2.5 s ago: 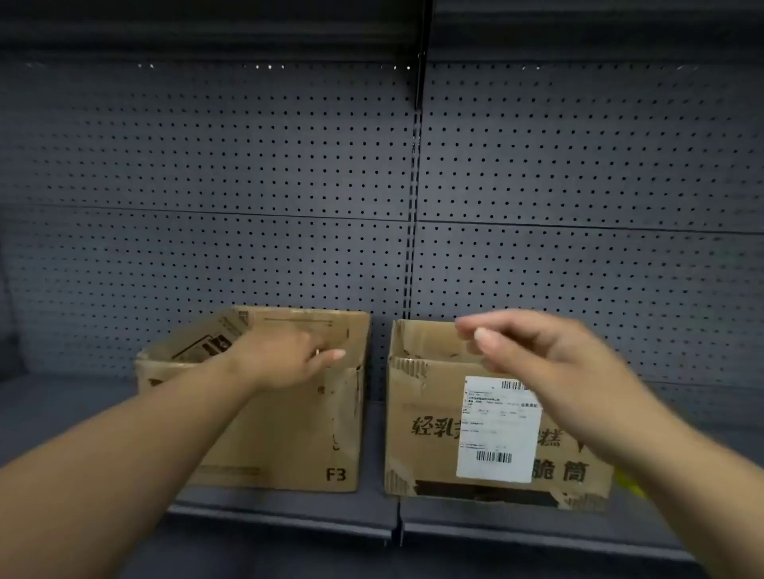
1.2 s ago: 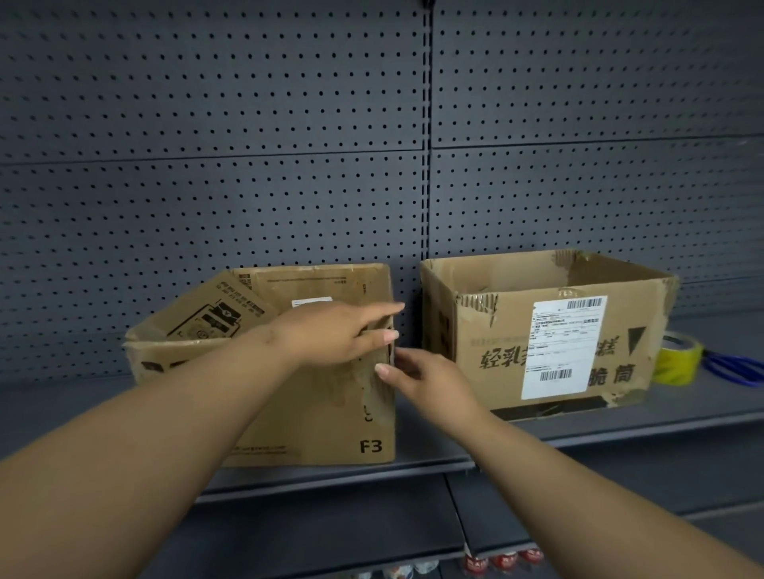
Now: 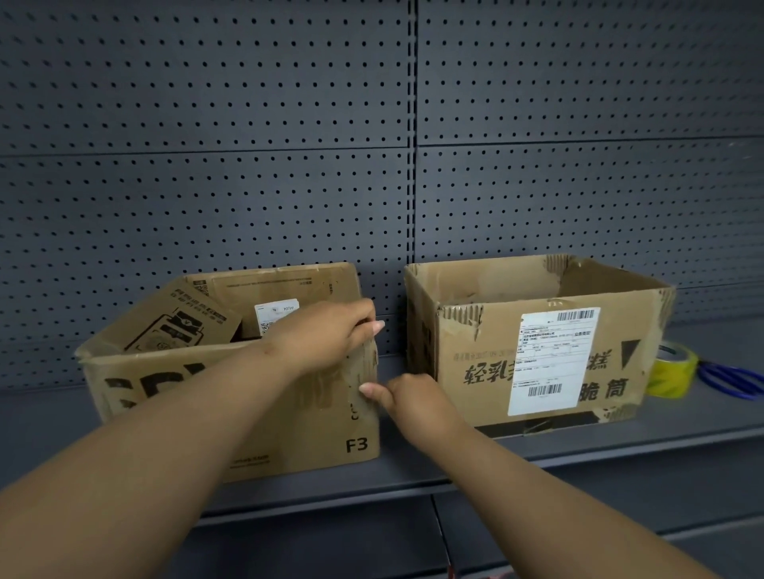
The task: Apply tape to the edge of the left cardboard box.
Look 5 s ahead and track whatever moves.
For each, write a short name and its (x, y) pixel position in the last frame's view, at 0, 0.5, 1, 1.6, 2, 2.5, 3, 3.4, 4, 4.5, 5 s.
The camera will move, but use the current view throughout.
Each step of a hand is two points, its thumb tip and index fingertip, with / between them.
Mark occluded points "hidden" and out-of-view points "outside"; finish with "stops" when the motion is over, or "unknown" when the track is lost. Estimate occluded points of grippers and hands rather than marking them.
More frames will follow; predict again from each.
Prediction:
yellow packing tape roll: (671, 370) (671, 370) (645, 366) (691, 211) (564, 228) (410, 315) (422, 347) (446, 417) (435, 436) (425, 435) (415, 436)
left hand: (381, 323)/(366, 330) (488, 252)/(460, 263) (589, 271)/(555, 268) (658, 179)/(613, 155) (559, 183)/(554, 190) (392, 228)/(385, 249) (370, 223)/(368, 244) (362, 245)/(356, 268) (350, 317)/(336, 329) (353, 315)/(341, 338) (378, 330)/(372, 309)
right hand: (358, 381)/(392, 411) (661, 294)/(648, 316) (659, 374)/(648, 352) (709, 215)/(692, 208) (581, 233)/(568, 222) (414, 297)/(414, 301) (431, 358)/(422, 343) (440, 355)/(447, 393) (421, 372)/(461, 408) (412, 375)/(437, 406) (400, 379)/(428, 408)

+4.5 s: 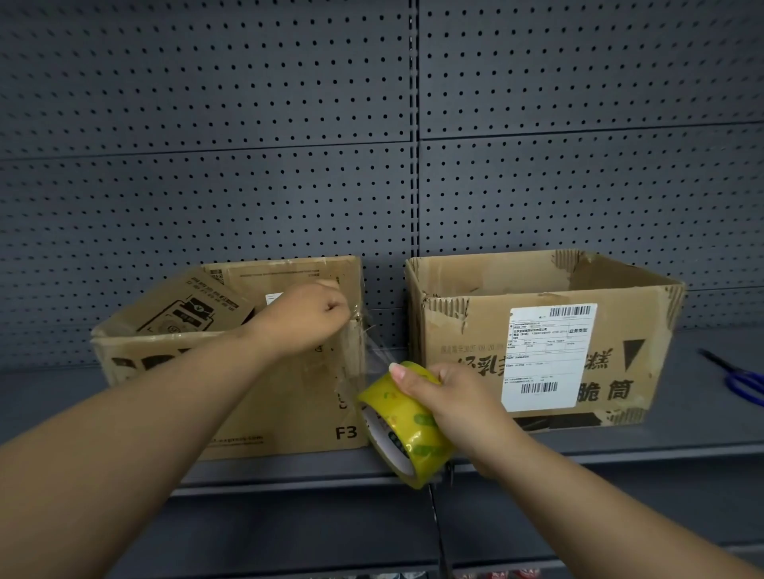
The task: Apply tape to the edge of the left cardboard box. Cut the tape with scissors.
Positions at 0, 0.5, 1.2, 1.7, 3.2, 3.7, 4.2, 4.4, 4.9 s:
yellow packing tape roll: (406, 424) (397, 423) (383, 441) (369, 435) (373, 459) (352, 462) (366, 471) stops
left hand: (341, 304)/(330, 326) (364, 319)/(360, 300) (374, 329)/(366, 333) (373, 335)/(347, 336) (367, 357)/(380, 311) (345, 329)/(351, 287) (524, 298)/(504, 269) (627, 283)/(597, 257) (688, 260)/(644, 246)
right hand: (387, 363)/(414, 395) (378, 367)/(407, 397) (361, 370)/(391, 403) (345, 427)/(383, 374) (350, 430)/(356, 387) (330, 423)/(380, 371) (606, 311)/(632, 281) (729, 321)/(753, 300) outside

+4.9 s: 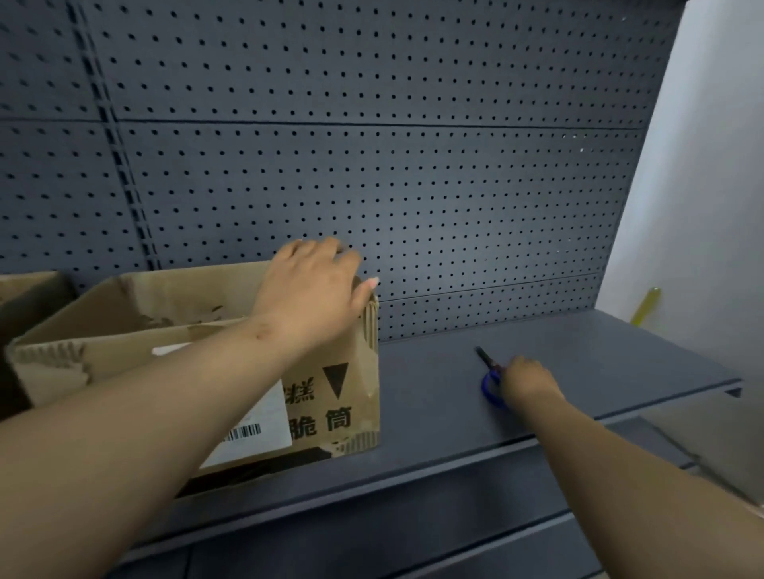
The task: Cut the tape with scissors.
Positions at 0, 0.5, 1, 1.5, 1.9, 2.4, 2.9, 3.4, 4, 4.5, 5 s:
blue-handled scissors: (493, 377) (462, 328) (39, 322) outside (23, 511) (16, 500) (3, 499) (2, 507) outside outside outside
left hand: (375, 274)/(355, 256) (328, 269)/(311, 249) outside outside outside outside outside outside outside outside outside
right hand: (513, 383)/(518, 379) (466, 329)/(482, 325) outside/(111, 311) outside outside/(44, 534) outside/(40, 517) outside/(11, 535) outside/(24, 547) outside/(6, 541) outside/(36, 507) outside

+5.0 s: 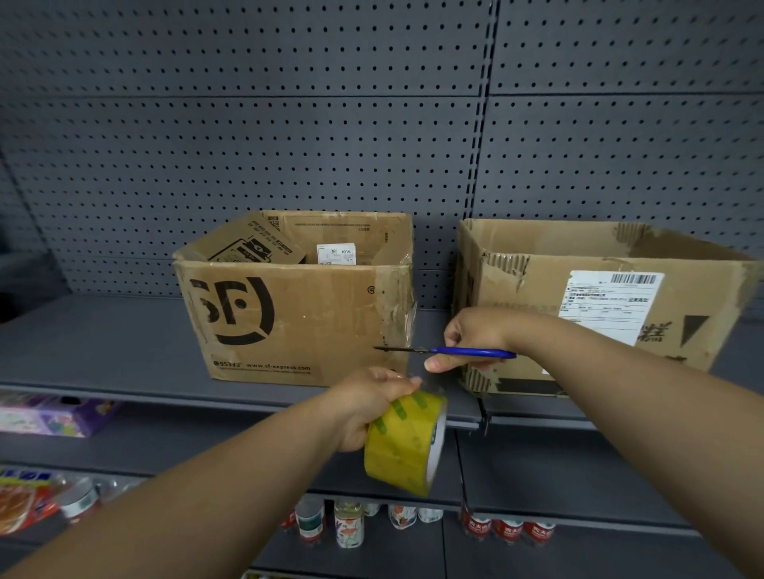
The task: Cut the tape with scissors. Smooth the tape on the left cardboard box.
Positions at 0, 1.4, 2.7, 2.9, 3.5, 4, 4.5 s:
yellow packing tape roll: (405, 442) outside outside outside (748, 350) (758, 359) (758, 359)
blue-handled scissors: (451, 351) outside outside outside outside outside hidden
left hand: (422, 379)/(418, 385) outside outside outside outside/(744, 161) (439, 177)/(411, 193) (409, 261)/(428, 254)
right hand: (420, 365)/(458, 361) outside outside outside (744, 366)/(738, 372) (679, 186)/(666, 174) (406, 275)/(404, 279)

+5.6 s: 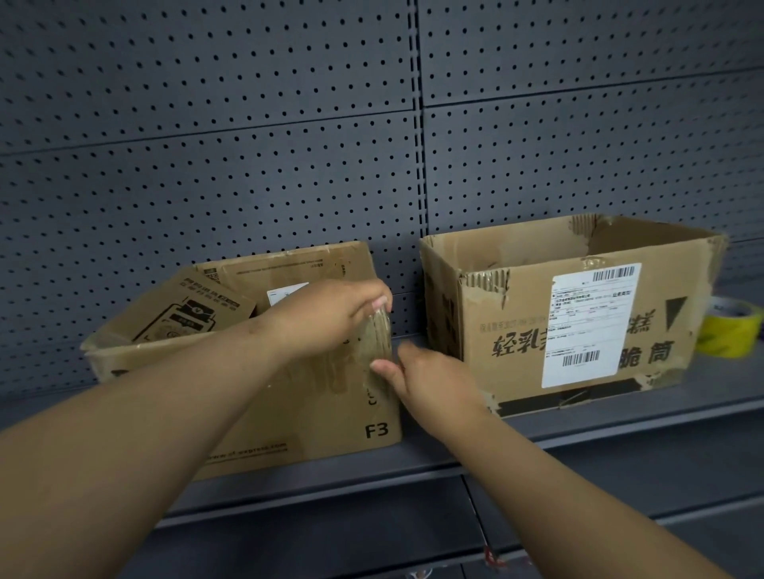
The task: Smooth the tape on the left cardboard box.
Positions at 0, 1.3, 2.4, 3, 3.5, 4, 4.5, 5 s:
open SF cardboard box: (251, 361) (246, 359) (255, 360) (206, 436) (149, 470) (199, 434) (208, 403) (178, 390)
left hand: (382, 300)/(388, 311) (391, 293)/(397, 302) (387, 296)/(392, 313) (190, 444)/(268, 354) (214, 433)/(235, 405) (148, 427)/(194, 400) (77, 433)/(98, 434) (342, 323)/(346, 302)
right hand: (371, 354)/(395, 358) (363, 349)/(386, 351) (371, 382)/(412, 409) (369, 296)/(330, 267) (237, 373)/(250, 382) (269, 379)/(261, 355) (331, 277)/(330, 289) (336, 266)/(327, 297)

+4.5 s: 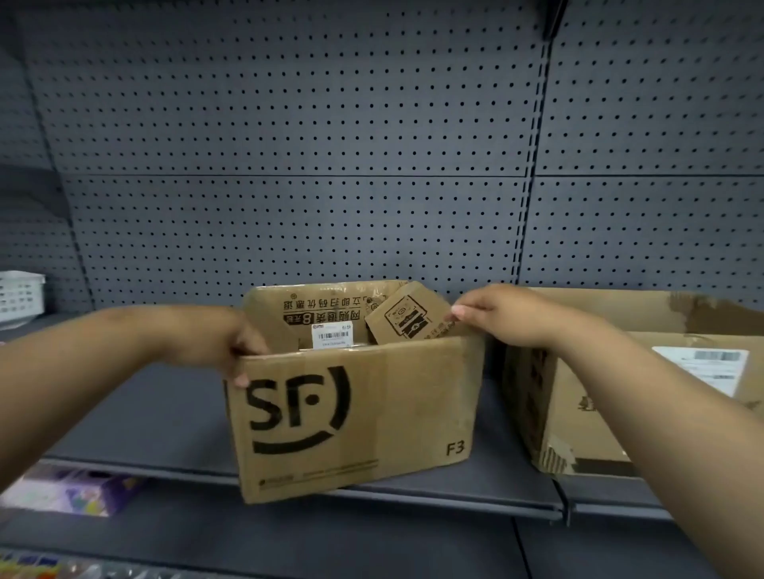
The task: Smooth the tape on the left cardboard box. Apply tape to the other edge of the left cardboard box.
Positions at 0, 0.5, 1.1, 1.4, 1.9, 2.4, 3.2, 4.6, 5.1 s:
open SF cardboard box: (358, 388) (333, 375) (335, 364) (333, 365) (334, 365) (334, 366) (358, 343) stops
yellow packing tape roll: outside outside outside outside outside outside outside outside (587, 279)
left hand: (250, 389)/(266, 394) (452, 349)/(453, 332) (451, 336)/(450, 311) (459, 339)/(475, 328) (465, 343)/(446, 346) (468, 338)/(445, 344) (561, 279)/(540, 279) outside (552, 211)/(549, 230)
right hand: (449, 309)/(441, 319) (454, 301)/(439, 325) (450, 350)/(456, 327) (441, 369)/(465, 375) (439, 370)/(455, 387) (443, 391)/(453, 405) (626, 300)/(636, 318) outside (605, 258)/(584, 276)

